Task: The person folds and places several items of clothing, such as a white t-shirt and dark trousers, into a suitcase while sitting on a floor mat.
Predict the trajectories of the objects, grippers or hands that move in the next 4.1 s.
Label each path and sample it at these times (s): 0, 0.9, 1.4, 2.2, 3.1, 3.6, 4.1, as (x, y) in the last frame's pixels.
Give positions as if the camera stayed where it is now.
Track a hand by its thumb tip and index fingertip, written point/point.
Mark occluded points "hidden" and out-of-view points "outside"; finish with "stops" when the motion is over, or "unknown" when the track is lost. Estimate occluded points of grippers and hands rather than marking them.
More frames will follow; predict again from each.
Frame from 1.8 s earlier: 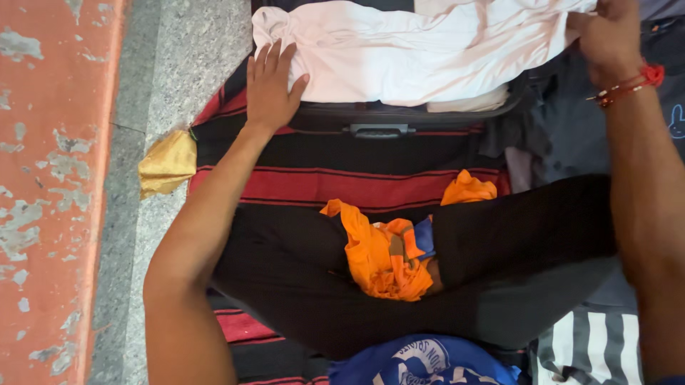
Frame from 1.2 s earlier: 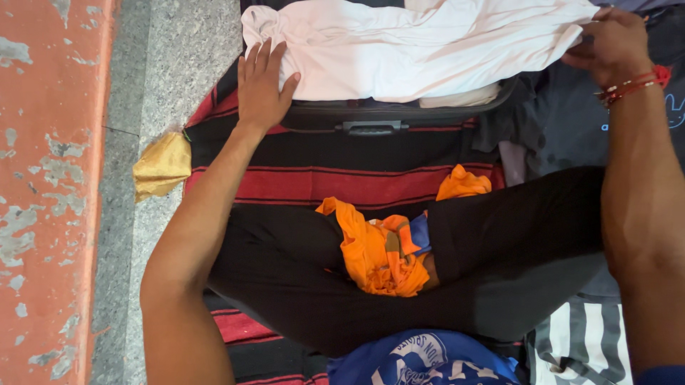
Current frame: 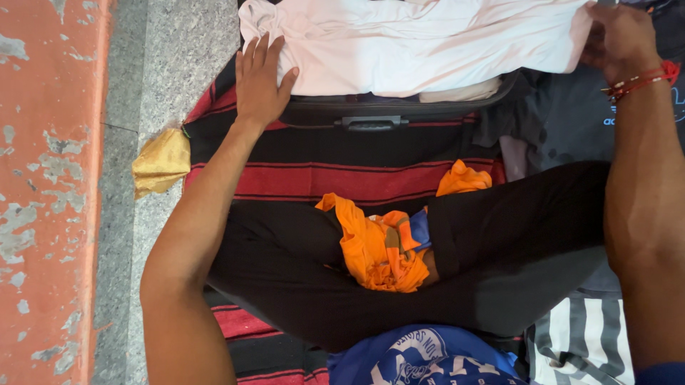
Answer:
white t-shirt with green CONQUER print: (412, 45) (412, 43) (413, 47) (409, 49) (391, 71) (389, 62) (388, 68)
left hand: (296, 71)/(279, 39) (298, 73)/(281, 40) (297, 74)/(289, 46) (274, 105)/(273, 77) (285, 138)/(257, 145) (273, 72)/(256, 30) (263, 69)/(261, 54)
right hand: (595, 10)/(589, 11) (582, 17)/(578, 17) (590, 17)/(583, 16) (609, 21)/(597, 24) (560, 91)/(574, 81) (551, 35)/(559, 24) (540, 27)/(546, 25)

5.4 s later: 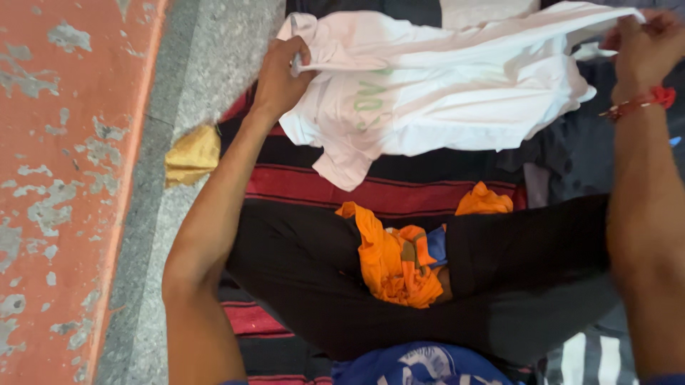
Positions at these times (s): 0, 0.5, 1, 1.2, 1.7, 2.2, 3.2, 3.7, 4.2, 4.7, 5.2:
white t-shirt with green CONQUER print: (433, 86) (434, 68) (433, 58) (429, 61) (434, 68) (420, 73) (420, 84) (418, 92) (418, 94) (424, 94) (417, 92)
right hand: (628, 24)/(644, 7) outside (608, 9)/(604, 6) (596, 57)/(591, 61) (594, 96)/(598, 98) (580, 136)/(566, 134) (574, 123)/(566, 114) (562, 140)/(561, 134) (572, 141)/(576, 142) (603, 132)/(596, 136) (590, 133)/(584, 139)

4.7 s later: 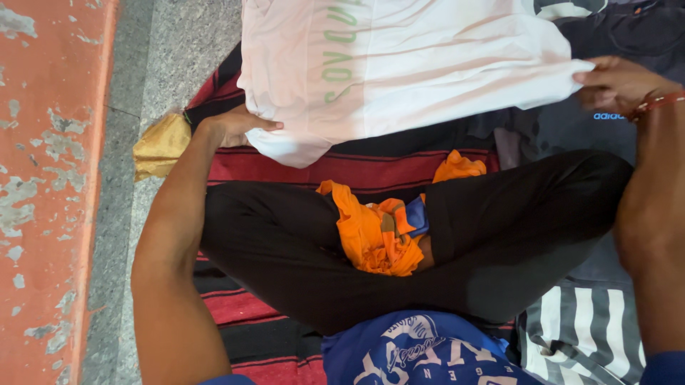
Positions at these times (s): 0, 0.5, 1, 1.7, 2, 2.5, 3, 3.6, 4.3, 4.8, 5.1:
white t-shirt with green CONQUER print: (396, 60) (389, 58) (391, 65) (388, 60) (397, 59) (392, 63) (400, 61) (393, 63) (392, 76) stops
left hand: (280, 129)/(284, 115) (274, 128)/(277, 118) (269, 138)/(270, 123) (264, 106)/(262, 97) (257, 100)/(259, 93) (263, 109)/(254, 94) (273, 99)/(258, 77) (270, 96)/(269, 81) (276, 125)/(275, 116) (265, 98)/(264, 90) (269, 131)/(272, 124)
right hand: (570, 85)/(563, 90) (557, 86)/(553, 93) (550, 131)/(553, 130) (541, 62)/(541, 62) (578, 40)/(584, 39) (556, 67)/(557, 62) (531, 116)/(523, 116) (534, 133)/(549, 131) (531, 136)/(534, 125) (516, 86)/(525, 93) (519, 123)/(538, 128)

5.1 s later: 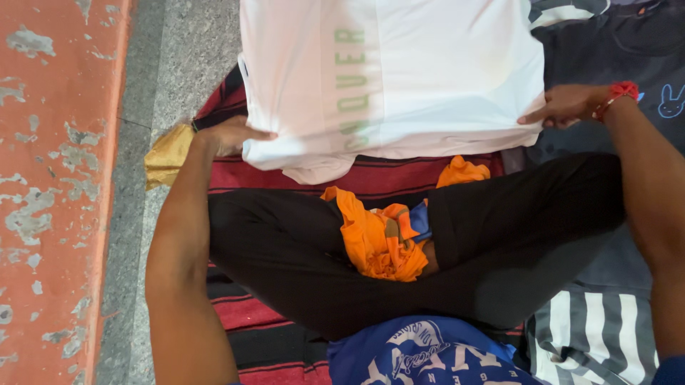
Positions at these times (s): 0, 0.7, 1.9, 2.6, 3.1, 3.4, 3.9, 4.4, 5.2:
white t-shirt with green CONQUER print: (394, 77) (393, 77) (398, 94) (397, 111) (395, 123) (401, 123) (452, 118) (480, 133) (525, 92)
left hand: (274, 136)/(278, 130) (269, 89)/(258, 80) (273, 100)/(270, 90) (279, 103)/(282, 104) (287, 110)/(292, 94) (295, 95)/(303, 81) (471, 58)/(470, 22) (538, 85)/(527, 38) (482, 113)/(480, 91)
right hand: (523, 123)/(543, 127) (533, 71)/(539, 51) (523, 86)/(530, 93) (522, 98)/(527, 102) (524, 120)/(541, 126) (538, 91)/(549, 94) (559, 46)/(567, 35) (540, 62)/(537, 61) outside

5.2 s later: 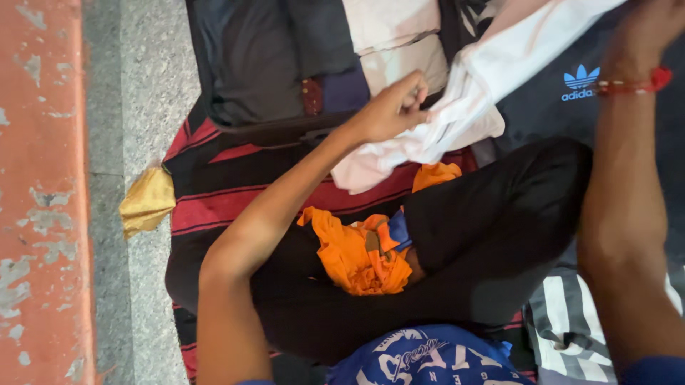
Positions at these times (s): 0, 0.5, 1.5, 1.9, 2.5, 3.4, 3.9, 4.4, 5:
white t-shirt with green CONQUER print: (471, 91) (595, 145) (655, 250) (653, 216) (651, 214) (654, 199) (646, 152) (636, 150) (635, 150)
left hand: (430, 119)/(425, 99) (466, 183)/(472, 161) (639, 147)/(653, 141) (566, 99)/(564, 93) (553, 129)/(565, 121) (512, 130)/(521, 129) (526, 64)/(548, 25) (515, 132)/(505, 137) (501, 90)/(503, 103)
right hand: (615, 9)/(607, 15) outside outside outside outside outside outside (636, 207)/(643, 214) (617, 255)/(620, 246)

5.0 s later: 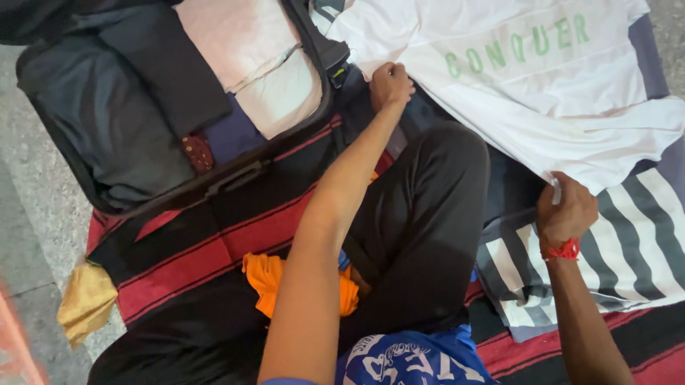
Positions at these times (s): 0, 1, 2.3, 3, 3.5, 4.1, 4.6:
white t-shirt with green CONQUER print: (535, 88) (525, 116) (530, 78) (509, 76) (481, 85) (470, 98) (479, 90)
left hand: (399, 65)/(406, 76) (374, 78)/(368, 86) (351, 63)/(350, 61) (349, 60)/(349, 54) (401, 142)/(411, 88) (397, 158)/(411, 96) (395, 158)/(407, 95)
right hand: (552, 190)/(552, 182) (462, 284)/(462, 268) outside outside unknown

